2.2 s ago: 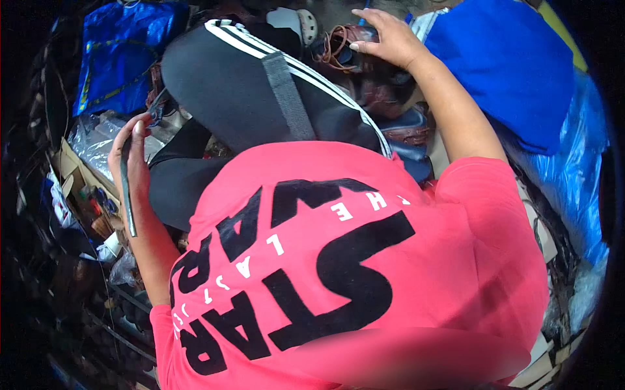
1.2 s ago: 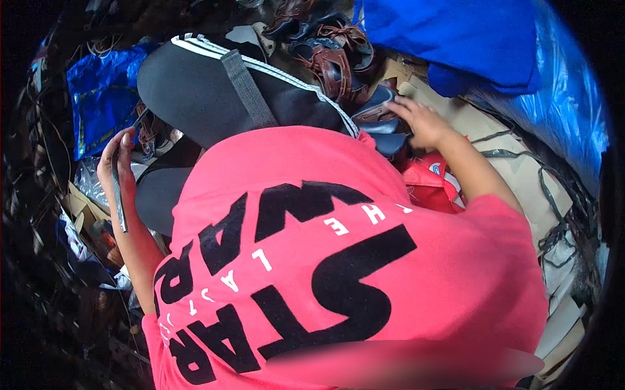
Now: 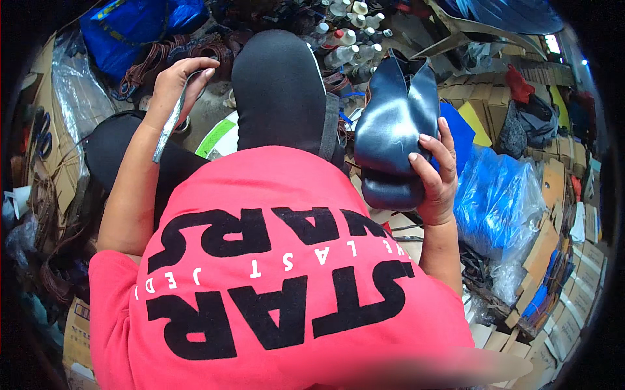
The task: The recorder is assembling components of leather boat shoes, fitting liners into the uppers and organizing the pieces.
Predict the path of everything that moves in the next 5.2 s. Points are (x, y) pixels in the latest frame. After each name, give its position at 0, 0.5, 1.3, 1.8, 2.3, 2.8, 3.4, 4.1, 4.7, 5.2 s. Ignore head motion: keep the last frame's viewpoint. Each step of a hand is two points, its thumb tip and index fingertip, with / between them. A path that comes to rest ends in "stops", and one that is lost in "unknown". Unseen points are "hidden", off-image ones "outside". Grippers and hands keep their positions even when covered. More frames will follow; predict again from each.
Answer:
flat metal blade tool: (173, 117) (159, 128) (135, 77) (148, 77) (141, 92) (143, 91) hidden hidden hidden hidden
navy and brown leather shoe uppers: (395, 132) (374, 144) (339, 127) (339, 127) (339, 127) (339, 127) (339, 127) hidden hidden hidden
navy and brown leather shoe uppers: hidden hidden (330, 185) (390, 218) (393, 213) (388, 210) (381, 163) (380, 133) (354, 129) (357, 137)
left hand: (209, 70)/(213, 62) (194, 81)/(199, 74) (181, 54)/(181, 52) (196, 52)/(196, 51) (192, 59)/(193, 56) (192, 61)/(194, 57) (315, 137)/(342, 111) (368, 162)/(367, 116) (343, 120)/(359, 83) (311, 90)/(306, 72)
right hand: (412, 164)/(411, 160) (392, 143)/(393, 120) (350, 197)/(350, 174) (344, 172)/(343, 164) (316, 167)/(315, 160) (328, 174)/(325, 169) (375, 142)/(369, 139) (350, 129)/(344, 130) (361, 144)/(356, 149) (357, 194)/(355, 195)

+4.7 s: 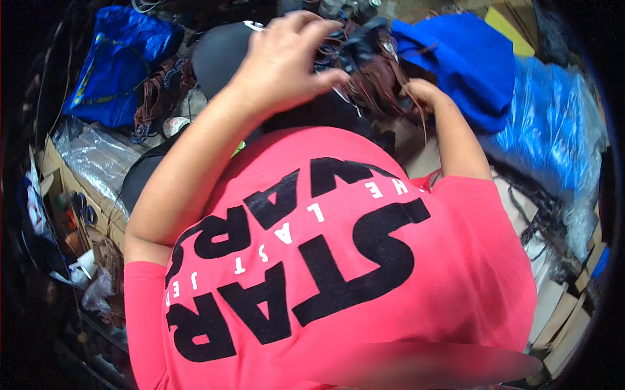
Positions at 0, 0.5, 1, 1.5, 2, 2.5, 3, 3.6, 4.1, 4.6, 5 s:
navy and brown leather shoe uppers: hidden (390, 173) (379, 168) (378, 163) (378, 166) (377, 164) (376, 168) (426, 171) (463, 173) (517, 133) (245, 65)
left hand: (342, 74)/(340, 25) (296, 55)/(283, 39) (296, 53)/(283, 37) stops
right hand: (393, 86)/(390, 91) (408, 139)/(408, 141) (385, 177)/(394, 163) (378, 170)/(380, 173) (375, 176)/(376, 179) (376, 166)/(379, 164) (373, 175)/(376, 173) (440, 163)/(428, 165) (495, 160)/(482, 160) (566, 163)/(545, 138) (315, 108)/(305, 63)

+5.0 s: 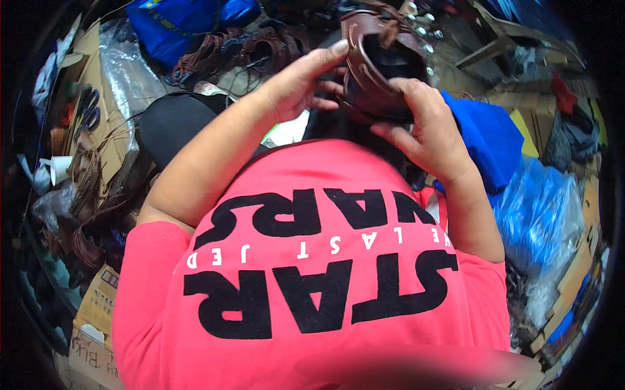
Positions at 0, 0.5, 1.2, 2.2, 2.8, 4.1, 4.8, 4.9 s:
flat metal blade tool: hidden hidden hidden (252, 64) (221, 30) hidden (235, 59) (238, 57)
navy and brown leather shoe uppers: (383, 66) (392, 57) (408, 68) (424, 73) (291, 70) (301, 40) (300, 55) (297, 51)
left hand: (341, 43)/(354, 55) (367, 72)/(361, 78) (383, 93)/(372, 100) (244, 81)/(242, 84) (257, 25)/(259, 28) (312, 48)/(311, 43) (306, 64)/(304, 50) (306, 61)/(304, 50)
right hand: (386, 126)/(399, 90) (406, 107)/(404, 86) (410, 143)/(406, 126) (413, 127)/(412, 112) (332, 71)/(318, 55) (328, 25)/(319, 27) (325, 49)/(319, 50) (321, 45)/(314, 45)

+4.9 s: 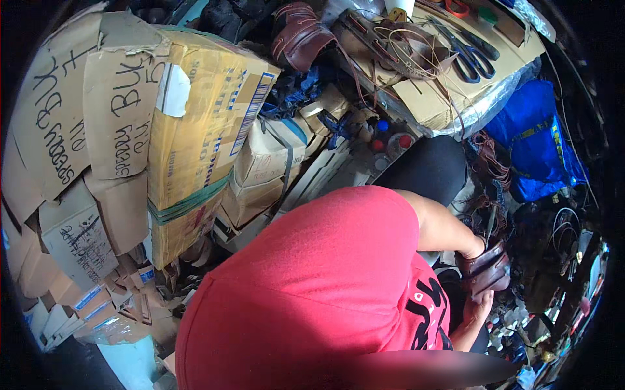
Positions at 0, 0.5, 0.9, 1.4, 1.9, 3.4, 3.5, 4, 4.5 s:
flat metal blade tool: (490, 222) (488, 225) (486, 228) (488, 213) (468, 267) (492, 298) (488, 300) (518, 253) (503, 261)
navy and brown leather shoe uppers: (485, 270) (477, 270) (469, 267) (469, 254) (457, 243) (478, 235) (475, 241) (463, 293) (485, 223)
left hand: (477, 288)/(485, 283) (472, 278)/(471, 282) (460, 280)/(462, 281) (480, 242)/(475, 247) (457, 248)/(467, 211) (496, 211)/(489, 217) (494, 216)/(488, 221) (474, 271)/(485, 263) (484, 193)/(523, 199)
right hand: (486, 286)/(487, 276) (472, 282)/(474, 273) (465, 276)/(474, 265) (466, 276)/(475, 263) (466, 275)/(466, 275) (493, 322)/(484, 319) (491, 331)/(486, 325) (512, 278)/(506, 255) (514, 279)/(506, 275)

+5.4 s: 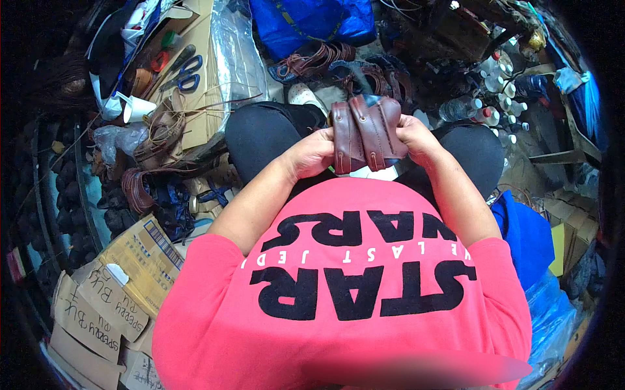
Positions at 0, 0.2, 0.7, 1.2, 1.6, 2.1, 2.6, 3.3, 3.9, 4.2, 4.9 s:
flat metal blade tool: (361, 83) hidden hidden hidden hidden (313, 88) (321, 85) (321, 67) (320, 53) (323, 55) (333, 96)
navy and brown leather shoe uppers: (367, 135) (370, 140) (371, 144) (377, 140) (381, 149) (326, 67) (342, 85) (335, 95) stops
navy and brown leather shoe uppers: (137, 190) (137, 190) (137, 190) (137, 190) (137, 190) (137, 190) (137, 190) (137, 190) (137, 190) (137, 190) (152, 184)
left hand: (350, 147)/(363, 138) (358, 162)/(366, 154) (363, 150)/(371, 147) (374, 150)/(380, 139) (369, 164)/(372, 154) (311, 99)/(304, 98) (310, 107)/(303, 105) (308, 92)/(304, 90) (130, 161)/(116, 171) (119, 148)/(110, 166) (139, 158)/(126, 173)
right hand: (381, 132)/(375, 125) (383, 143)/(376, 138) (385, 147)/(373, 143) (405, 116)/(398, 120) (362, 126)/(372, 122) (357, 83)/(350, 57) (366, 90)/(356, 73) (339, 109)/(325, 87) (341, 75)/(340, 90) (343, 78)/(341, 90) (358, 106)/(360, 104)

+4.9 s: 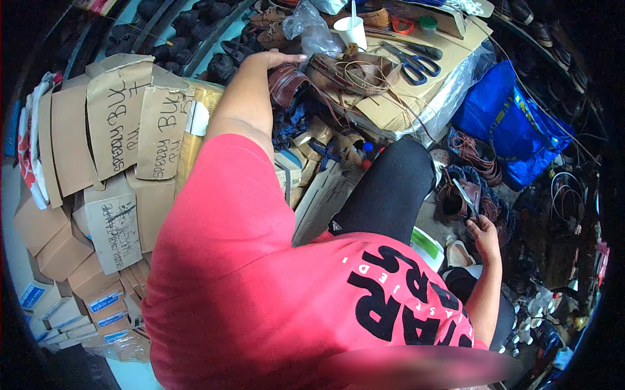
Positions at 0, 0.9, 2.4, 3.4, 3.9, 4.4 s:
flat metal blade tool: (465, 198) (467, 198) (461, 194) (466, 197) (486, 189) (510, 186)
navy and brown leather shoe uppers: (288, 84) (262, 28) (239, 83) (291, 95) (285, 93) (333, 87)
left hand: (308, 59)/(278, 51) outside (175, 8)/outside (303, 75)/(281, 43) (300, 63)/(276, 45) (452, 87)/(467, 66)
right hand: (469, 223)/(470, 224) (471, 218)/(473, 219) (469, 220)/(471, 215) (474, 221)/(474, 221) (479, 216)/(473, 217) (496, 208)/(484, 212)

